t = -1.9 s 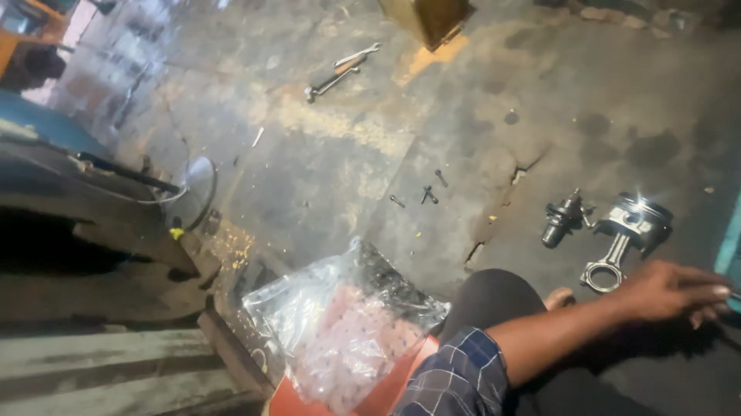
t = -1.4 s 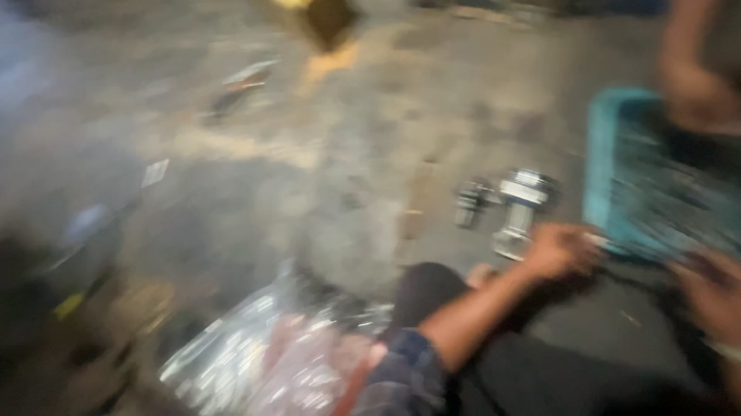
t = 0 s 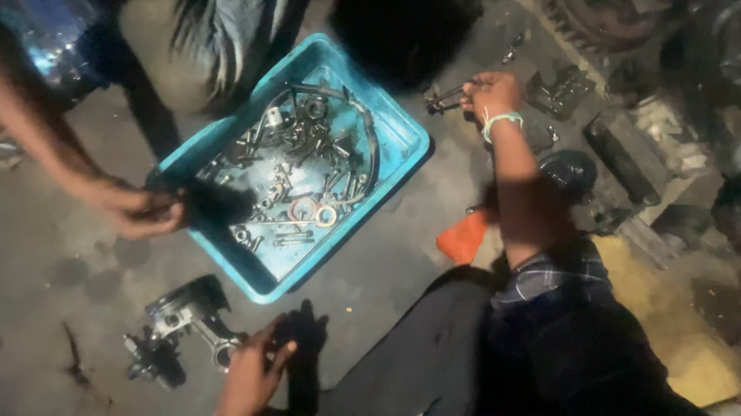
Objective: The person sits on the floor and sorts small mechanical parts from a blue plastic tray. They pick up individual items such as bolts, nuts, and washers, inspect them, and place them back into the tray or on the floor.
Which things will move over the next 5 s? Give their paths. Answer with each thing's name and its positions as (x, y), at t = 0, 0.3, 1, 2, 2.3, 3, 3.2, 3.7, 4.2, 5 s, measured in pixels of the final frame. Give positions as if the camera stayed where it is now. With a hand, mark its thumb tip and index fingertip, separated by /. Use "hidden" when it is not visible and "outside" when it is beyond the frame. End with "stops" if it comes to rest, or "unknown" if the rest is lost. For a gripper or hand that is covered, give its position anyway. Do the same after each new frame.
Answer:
long dark bolts: (447, 99) (445, 82) hidden hidden hidden hidden hidden hidden hidden hidden
bunch of steel bolts: hidden hidden hidden hidden hidden hidden hidden (257, 320) (285, 318) (258, 318)
left hand: (294, 344)/(281, 313) (299, 347)/(283, 323) (298, 343)/(287, 320) (280, 339)/(271, 332) (279, 338)/(270, 327) (279, 338)/(268, 326) (282, 337)/(269, 323) (270, 331)/(256, 309) (277, 336)/(283, 324) (249, 329)/(245, 321)
right hand: (467, 86)/(474, 77) (458, 63)/(459, 58) (461, 89)/(459, 76) (310, 236)/(307, 231) (309, 240)/(304, 233) (290, 245)/(281, 240) (287, 245)/(281, 241) (264, 268)/(255, 259) (289, 313)/(287, 301) (274, 312)/(272, 306)

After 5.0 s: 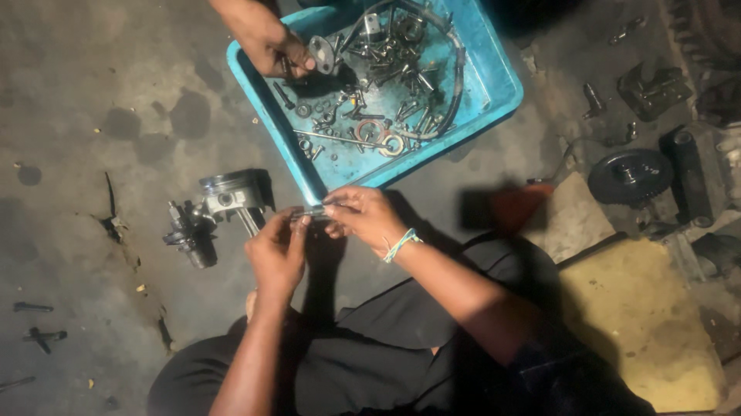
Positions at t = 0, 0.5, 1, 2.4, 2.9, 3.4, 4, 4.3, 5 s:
bunch of steel bolts: (313, 213) (294, 215) (298, 221) (309, 224) (313, 228) (307, 231) (316, 239) (318, 236) (307, 235)
left hand: (303, 220)/(298, 212) (296, 218)/(303, 215) (292, 214)/(302, 213) (304, 222)/(313, 215) (309, 224)/(319, 218) (314, 232)/(316, 223) (324, 237)/(321, 226) (329, 242)/(306, 225) (321, 241)/(304, 219)
right hand: (331, 211)/(326, 205) (319, 216)/(319, 213) (417, 115)/(414, 104) (418, 128)/(416, 109) (348, 219)/(343, 207) (324, 233)/(323, 221) (366, 177)/(365, 168) (342, 205)/(338, 195) (441, 129)/(438, 118)

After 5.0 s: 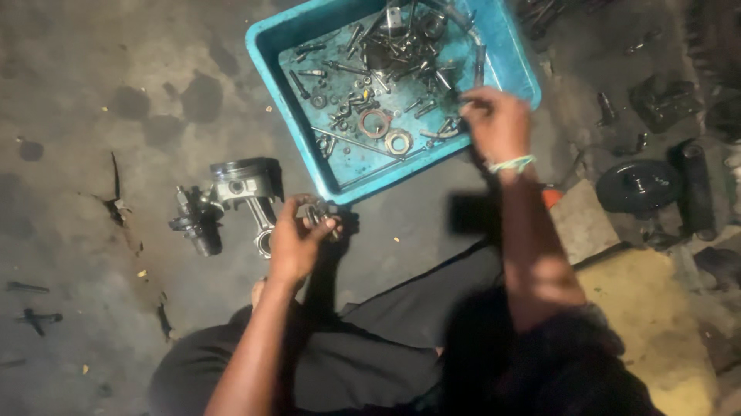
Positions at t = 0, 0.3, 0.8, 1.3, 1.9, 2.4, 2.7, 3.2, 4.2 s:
small steel bolt: hidden hidden hidden hidden (435, 106) (389, 192) (345, 192) hidden hidden
left hand: (335, 223)/(318, 200) (338, 220)/(326, 200) (333, 219)/(319, 196) (335, 222)/(322, 199) (326, 213)/(323, 197) (316, 212)/(315, 195) (326, 215)/(322, 193) (328, 213)/(325, 195) (319, 214)/(326, 198)
right hand: (460, 113)/(458, 101) (437, 122)/(437, 111) (456, 114)/(449, 105) (450, 121)/(449, 122) (439, 109)/(436, 104) (402, 185)/(386, 184) (357, 199)/(346, 199) (342, 204)/(342, 196) (355, 197)/(349, 191)

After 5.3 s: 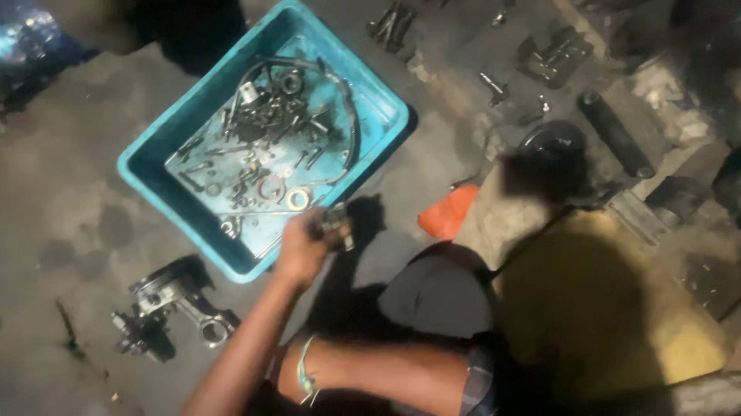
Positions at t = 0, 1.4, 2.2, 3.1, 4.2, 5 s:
left hand: (344, 232)/(342, 225) (303, 7)/(302, 6) (184, 367)/(163, 339) (173, 359)/(166, 345) stops

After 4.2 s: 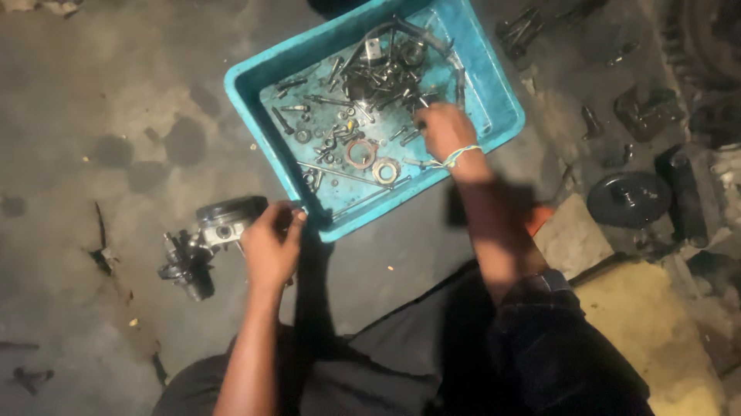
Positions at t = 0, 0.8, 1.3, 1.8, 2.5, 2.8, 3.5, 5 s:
few short steel bolts: (300, 211) (296, 215) (296, 214) (336, 229) (329, 222) (326, 222) (323, 222) (310, 218)
left hand: (301, 216)/(292, 207) (299, 217)/(292, 209) (297, 214)/(289, 200) (332, 233)/(330, 221) (328, 229)/(326, 219) (322, 227)/(321, 219) (316, 226)/(314, 222) (310, 224)/(309, 214)
right hand: (428, 130)/(418, 122) (406, 136)/(399, 135) (367, 147)/(363, 132) (344, 231)/(343, 217) (339, 226)/(336, 215) (337, 226)/(333, 216) (336, 227)/(328, 211) (322, 230)/(321, 217)

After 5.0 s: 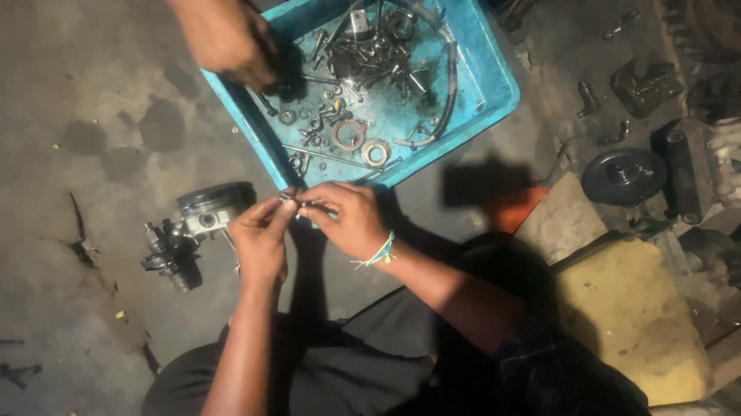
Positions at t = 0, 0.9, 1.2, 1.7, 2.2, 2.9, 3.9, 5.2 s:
few short steel bolts: (291, 198) (309, 203) (308, 201) (304, 199) (271, 195) (274, 193) (273, 190) (276, 188)
short steel bolt: hidden hidden hidden (342, 161) (372, 133) (325, 108) (349, 104) (350, 97)
left hand: (291, 203)/(290, 193) (293, 197)/(306, 196) (278, 192)/(310, 195) (263, 191)/(305, 192) (272, 198)/(271, 190) (275, 195)/(277, 188) stops
right hand: (303, 210)/(302, 197) (436, 122)/(432, 122) (431, 119)/(431, 123) (353, 163)/(346, 148) (377, 143)/(366, 130) (339, 133)/(331, 126) (341, 109)/(342, 97) (349, 101)/(349, 93)

